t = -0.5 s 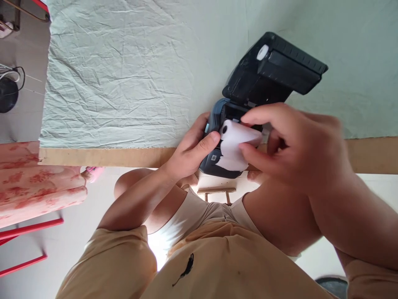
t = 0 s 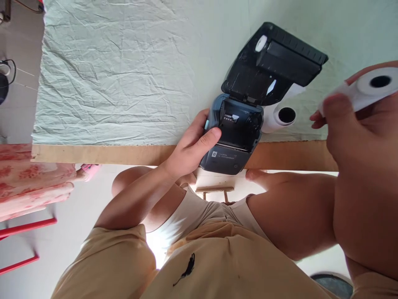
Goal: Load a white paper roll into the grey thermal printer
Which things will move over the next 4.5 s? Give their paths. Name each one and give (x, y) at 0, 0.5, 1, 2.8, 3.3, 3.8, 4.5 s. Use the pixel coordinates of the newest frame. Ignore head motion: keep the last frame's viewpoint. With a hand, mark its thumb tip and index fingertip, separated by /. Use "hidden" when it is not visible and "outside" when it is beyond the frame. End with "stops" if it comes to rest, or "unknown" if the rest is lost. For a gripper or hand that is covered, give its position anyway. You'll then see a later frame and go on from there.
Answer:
white paper roll with narrow core: (364, 91) (323, 100) stops
white paper roll with wide black core: (279, 118) (279, 118) (276, 123) (272, 123) (266, 125) (232, 127) (233, 134)
left hand: (212, 132)/(227, 121) (209, 133)/(226, 121) (213, 133)/(225, 122) (210, 132)/(225, 119) (211, 133)/(225, 122) (208, 138)/(228, 120) (214, 172)/(211, 95)
right hand: (308, 99)/(321, 94) (295, 117)/(318, 90) (262, 136)/(260, 115) (262, 132)/(253, 111) (261, 131)/(269, 130) (242, 125)/(234, 131) (276, 129)/(272, 102)

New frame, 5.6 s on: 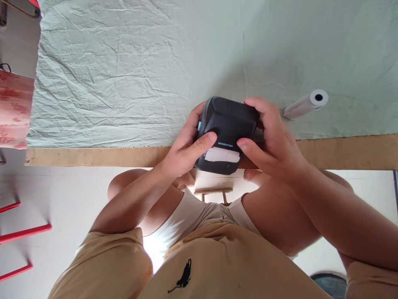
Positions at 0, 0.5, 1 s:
left hand: (200, 141)/(215, 105) (178, 130)/(218, 107) (184, 134)/(219, 109)

